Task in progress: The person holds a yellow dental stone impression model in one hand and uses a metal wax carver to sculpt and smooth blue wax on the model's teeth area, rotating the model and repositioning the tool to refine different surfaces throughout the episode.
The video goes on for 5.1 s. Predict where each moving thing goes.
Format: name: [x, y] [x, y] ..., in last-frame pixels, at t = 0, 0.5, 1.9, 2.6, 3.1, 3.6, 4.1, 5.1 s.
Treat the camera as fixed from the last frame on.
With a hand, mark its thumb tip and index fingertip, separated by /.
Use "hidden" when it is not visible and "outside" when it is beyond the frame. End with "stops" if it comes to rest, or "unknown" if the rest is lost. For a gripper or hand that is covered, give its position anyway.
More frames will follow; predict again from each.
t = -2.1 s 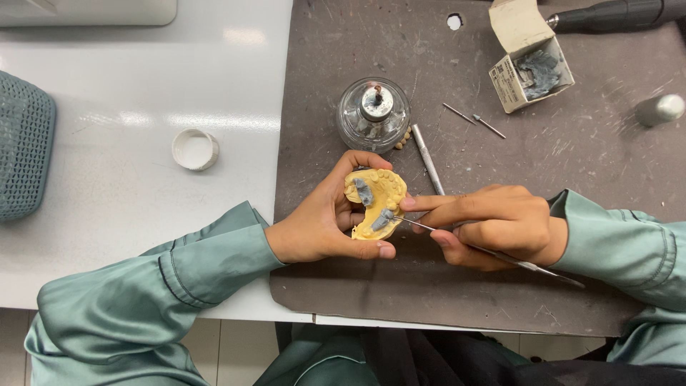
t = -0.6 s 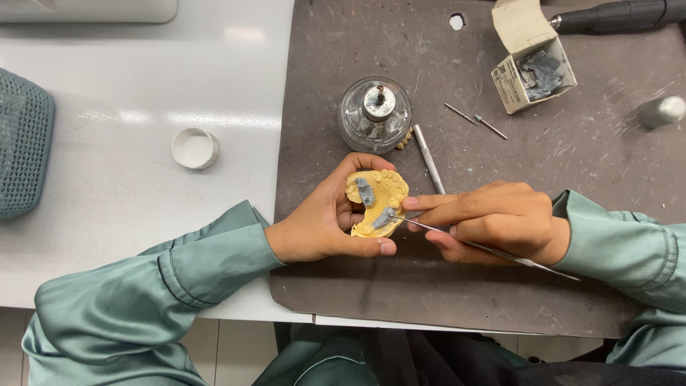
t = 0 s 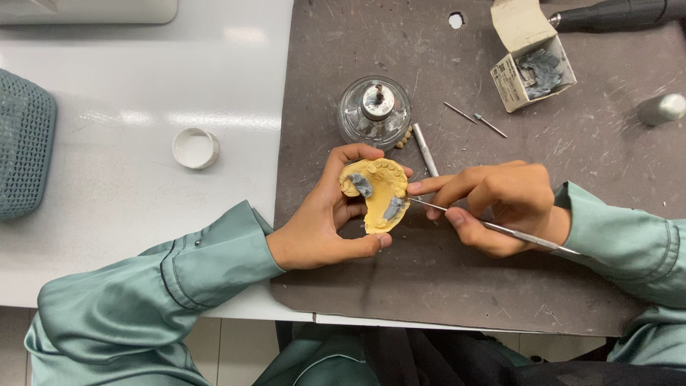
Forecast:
left hand: [387, 241]/[381, 157] [394, 249]/[371, 157] [392, 243]/[369, 155] [394, 243]/[368, 157] [393, 243]/[367, 157] [394, 242]/[368, 156] stops
right hand: [450, 205]/[473, 214] [446, 202]/[474, 208] [433, 213]/[464, 213] [432, 211]/[460, 210] [432, 212]/[463, 212] [432, 214]/[462, 212] [431, 213]/[462, 211] [428, 218]/[454, 215]

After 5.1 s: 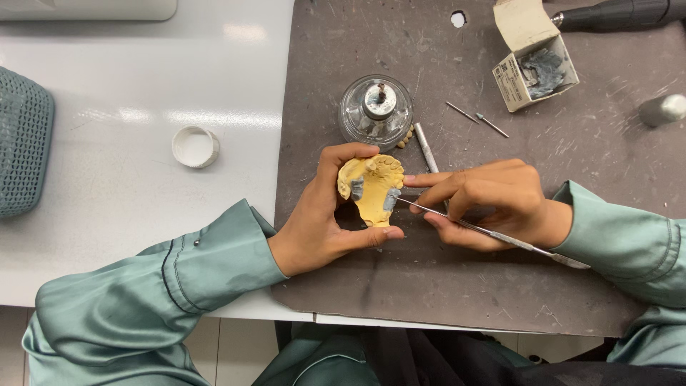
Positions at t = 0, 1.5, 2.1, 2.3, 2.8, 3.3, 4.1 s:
metal wax carver: [492, 234] [513, 206] [480, 230] [481, 230] [478, 229] [482, 230] [485, 227]
left hand: [394, 240]/[372, 153] [396, 238]/[379, 153] [397, 238]/[390, 160] [397, 235]/[389, 160] [396, 238]/[396, 162] [394, 235]/[399, 165] [393, 235]/[405, 169]
right hand: [429, 218]/[455, 216] [454, 193]/[474, 185] [421, 208]/[442, 209] [419, 206]/[447, 210] [419, 206]/[442, 210] stops

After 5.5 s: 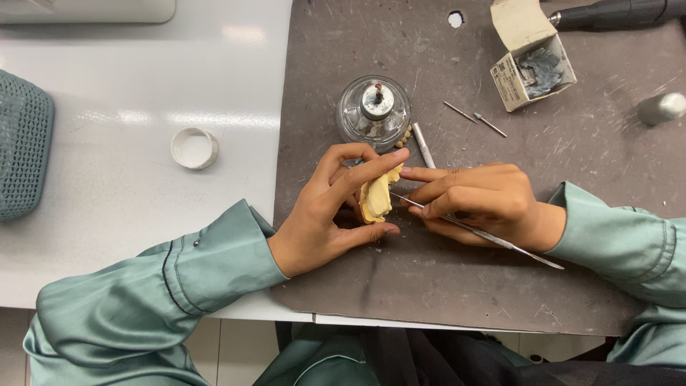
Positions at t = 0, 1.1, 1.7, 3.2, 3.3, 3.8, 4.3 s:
yellow dental model with blue wax: [378, 195] [379, 195] [377, 194] [376, 191] [375, 190] [368, 185] [371, 185]
left hand: [392, 239]/[399, 160] [392, 239]/[399, 160] [393, 238]/[398, 159] [391, 233]/[397, 156] [390, 231]/[395, 152] [382, 225]/[375, 135] [387, 225]/[380, 130]
right hand: [416, 212]/[424, 206] [415, 210]/[425, 206] [414, 210]/[426, 207] [416, 210]/[429, 207] [420, 213]/[432, 211] [421, 217]/[443, 217] [419, 212]/[436, 214]

